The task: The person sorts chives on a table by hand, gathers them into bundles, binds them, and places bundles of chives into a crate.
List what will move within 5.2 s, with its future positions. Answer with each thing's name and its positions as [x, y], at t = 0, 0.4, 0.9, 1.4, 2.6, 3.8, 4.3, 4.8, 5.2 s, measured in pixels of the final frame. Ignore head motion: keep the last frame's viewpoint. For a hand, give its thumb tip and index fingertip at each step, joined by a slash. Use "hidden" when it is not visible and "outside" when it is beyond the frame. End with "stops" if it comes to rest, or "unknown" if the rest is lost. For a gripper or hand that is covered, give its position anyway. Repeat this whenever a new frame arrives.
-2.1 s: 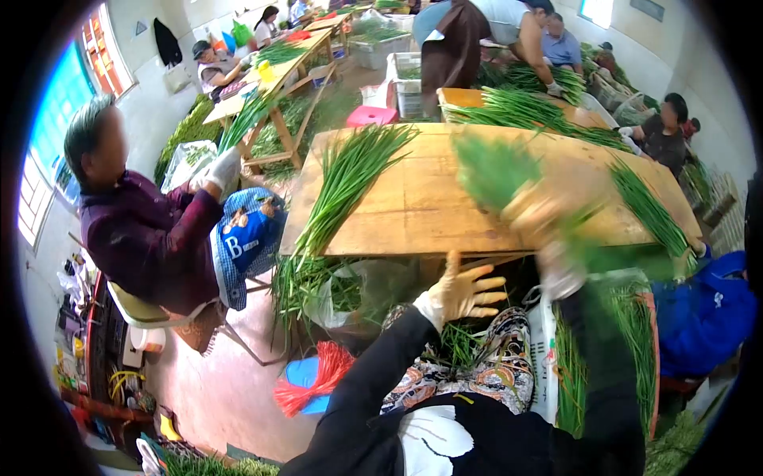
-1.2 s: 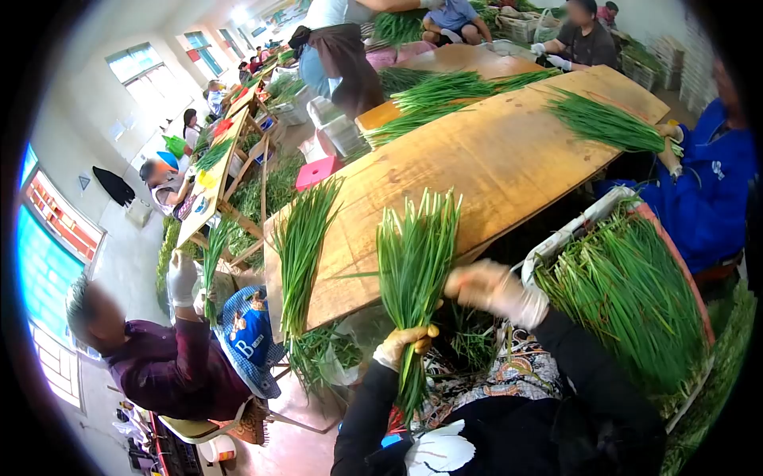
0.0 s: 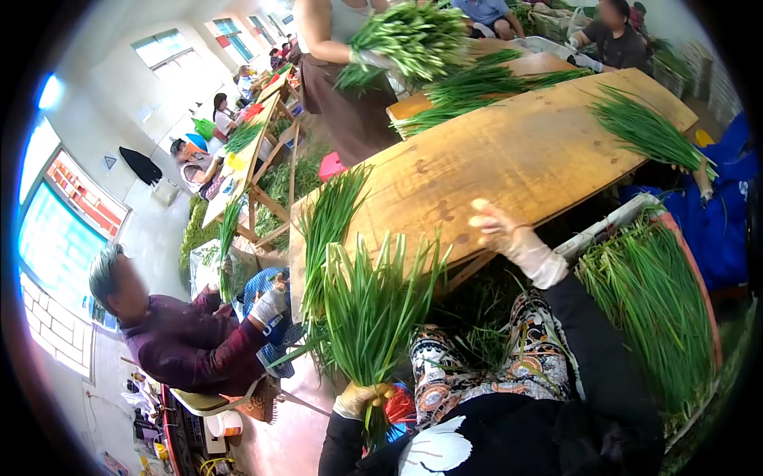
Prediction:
bunch of green chives: [370, 321] [359, 323] [357, 319] [338, 322] [365, 315] [421, 324] [408, 322] [411, 324] [429, 322]
left hand: [385, 389]/[386, 384] [381, 386]/[388, 382] [373, 379]/[378, 381] [361, 378]/[364, 385] [398, 370]/[399, 369] [418, 385]/[420, 372] [403, 382]/[405, 375] [405, 382]/[410, 375] [418, 374]/[420, 365]
right hand: [488, 248]/[485, 207] [448, 258]/[456, 248] [464, 222]/[461, 219] [514, 294]/[502, 285] [446, 274]/[436, 246] [452, 283]/[448, 279] [505, 257]/[494, 247] [470, 193]/[469, 202] [426, 238]/[418, 220]

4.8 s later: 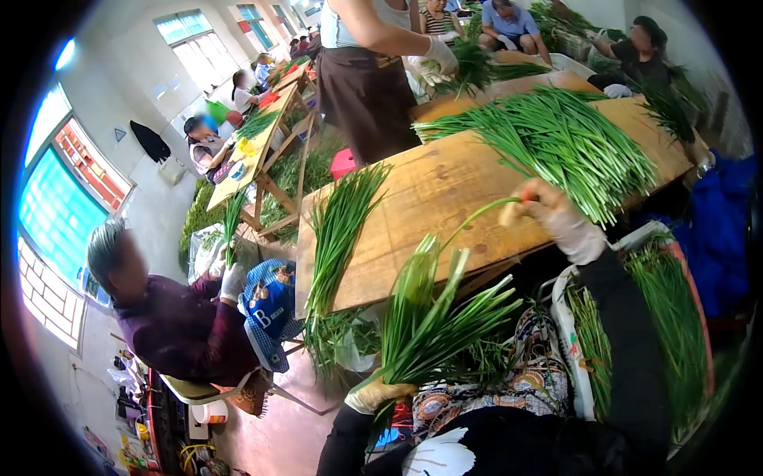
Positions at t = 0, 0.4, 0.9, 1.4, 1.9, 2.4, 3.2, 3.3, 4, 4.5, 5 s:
bunch of green chives: [423, 331] [442, 330] [416, 332] [402, 330] [422, 311] [417, 320] [380, 349] [387, 348] [438, 329] [456, 338] [434, 327]
left hand: [412, 389]/[417, 382] [427, 381]/[429, 373] [410, 390]/[412, 374] [366, 376]/[345, 332] [342, 333]/[355, 299] [341, 338]/[359, 309] [303, 355]/[299, 337] [312, 352]/[309, 333] [410, 386]/[422, 374] [429, 392]/[437, 377] [417, 378]/[419, 365]
right hand: [504, 205]/[502, 214] [454, 246]/[448, 227] [520, 272]/[519, 285] [489, 322]/[478, 319] [509, 264]/[512, 230] [496, 262]/[485, 232] [493, 285]/[477, 249] [462, 278]/[442, 248] [518, 249]/[514, 253] [475, 285]/[466, 276] [564, 235]/[561, 255]

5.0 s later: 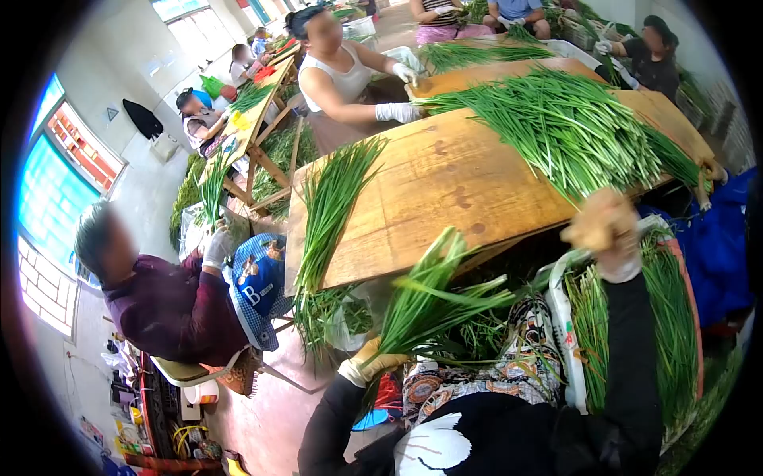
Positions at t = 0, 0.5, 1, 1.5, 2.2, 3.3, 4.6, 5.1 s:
bunch of green chives: [427, 309] [434, 309] [414, 320] [331, 268] [348, 265] [406, 268] [455, 182] [445, 184]
left hand: [409, 362]/[411, 348] [405, 364]/[407, 344] [395, 372]/[400, 354] [338, 351]/[345, 334] [350, 330]/[359, 322] [427, 275]/[468, 261] [427, 292]/[429, 287] [464, 238]/[477, 243]
right hand: [573, 220]/[569, 242] [471, 252]/[467, 231] [564, 147]/[565, 151] [511, 354]/[496, 336] [500, 227]/[492, 229] [588, 214]/[587, 215] [521, 329]/[517, 338] [476, 221]/[506, 176]

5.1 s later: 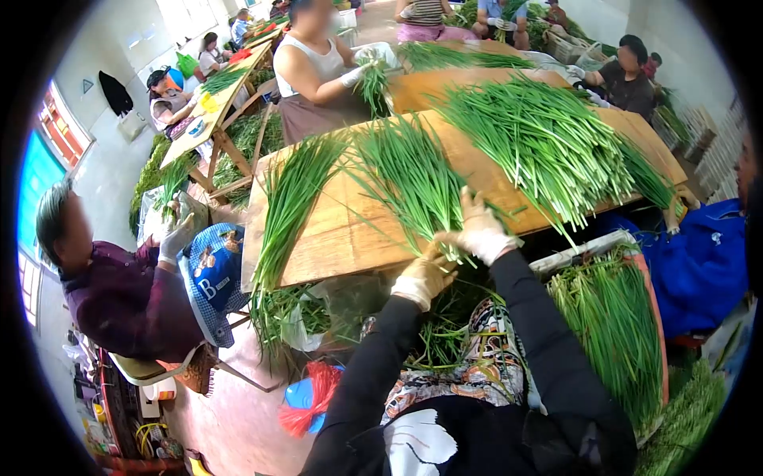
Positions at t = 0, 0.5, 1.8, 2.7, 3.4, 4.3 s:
bunch of green chives: [415, 184] [439, 183] [439, 191] stops
small handful of chives: hidden [390, 226] [387, 237] [387, 243] [385, 236] [352, 230]
left hand: [431, 241]/[443, 247] [407, 288]/[414, 283] [427, 284]/[433, 279] [378, 271]/[412, 270] [403, 277]/[411, 278] [372, 277]/[370, 263]
right hand: [445, 225]/[479, 182] [467, 226]/[477, 190] [412, 213]/[403, 219] [474, 227]/[469, 240] [418, 286]/[416, 302] [465, 281]/[462, 292]

